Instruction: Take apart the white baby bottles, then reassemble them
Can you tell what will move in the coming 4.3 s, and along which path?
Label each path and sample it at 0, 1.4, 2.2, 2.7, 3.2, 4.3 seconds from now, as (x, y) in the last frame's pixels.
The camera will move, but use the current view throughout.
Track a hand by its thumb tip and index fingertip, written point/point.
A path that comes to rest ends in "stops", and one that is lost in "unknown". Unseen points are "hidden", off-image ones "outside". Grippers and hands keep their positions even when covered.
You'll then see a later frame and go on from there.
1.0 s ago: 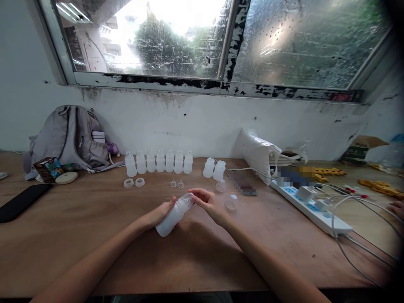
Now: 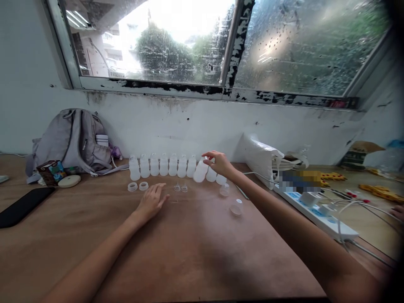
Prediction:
white screw ring: (143, 186) (171, 200) (183, 207) (185, 208) (188, 211) (181, 206)
clear silicone teat: (184, 188) (185, 190) (186, 207) (187, 207) (190, 211) (182, 206)
left hand: (170, 195)/(169, 185) (172, 204)/(175, 194) (185, 216)/(183, 202) (186, 214)/(183, 201) (187, 218)/(187, 204) (181, 212)/(179, 202)
right hand: (203, 163)/(199, 160) (183, 189)/(184, 184) (193, 209)/(183, 198) (194, 209)/(185, 207) (189, 212)/(187, 210) (207, 177)/(209, 169)

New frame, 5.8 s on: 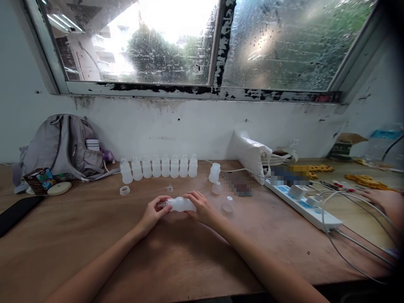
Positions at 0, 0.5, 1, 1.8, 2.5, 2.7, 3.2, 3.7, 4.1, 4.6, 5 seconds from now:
white baby bottle body: (185, 205) (185, 206) (185, 207) (191, 216) (186, 216) (187, 216) (230, 171) (225, 173) (204, 188) stops
white screw ring: (171, 205) (171, 206) (170, 207) (172, 210) (170, 211) (171, 211) (228, 157) (222, 159) (192, 179) stops
clear silicone teat: (165, 205) (166, 205) (166, 206) (166, 208) (165, 209) (165, 210) (228, 150) (220, 153) (188, 176) stops
clear bottle cap: (217, 189) (217, 189) (217, 189) (217, 189) (217, 189) (217, 189) (217, 189) (203, 177) (183, 171) (188, 175) (190, 175)
left hand: (171, 205)/(171, 199) (168, 203)/(168, 197) (169, 203)/(169, 196) (173, 217)/(175, 204) (174, 211)/(173, 206) (174, 211)/(174, 205) (209, 191)/(207, 182) (203, 173)/(201, 173) (178, 166)/(180, 165) (185, 171)/(189, 169) (186, 168)/(191, 171)
right hand: (186, 211)/(182, 199) (185, 215)/(181, 200) (185, 215)/(181, 201) (187, 210)/(183, 219) (180, 219)/(183, 219) (183, 217)/(185, 218) (231, 169)/(227, 172) (226, 172)/(224, 172) (203, 187)/(202, 186) stops

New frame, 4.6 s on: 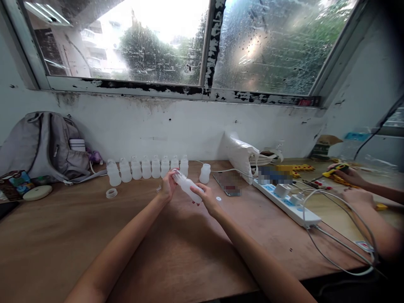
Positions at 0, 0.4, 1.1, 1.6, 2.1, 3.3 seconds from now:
white baby bottle body: (192, 191) (192, 192) (188, 195) (180, 197) (177, 201) (193, 172)
white screw ring: (181, 180) (182, 181) (182, 183) (180, 183) (178, 188) (195, 163)
clear silicone teat: (177, 177) (179, 176) hidden hidden (178, 184) (196, 159)
clear bottle cap: (177, 176) (179, 176) (180, 178) (178, 177) (177, 184) (196, 159)
left hand: (174, 172)/(178, 170) (175, 170)/(180, 172) (180, 171)/(183, 173) (180, 175)/(183, 175) (183, 189)/(183, 182) (118, 191)/(122, 184)
right hand: (191, 187)/(190, 188) (191, 188)/(189, 189) (188, 193)/(188, 192) (182, 198)/(181, 193) (185, 198)/(183, 192) (195, 161)/(197, 156)

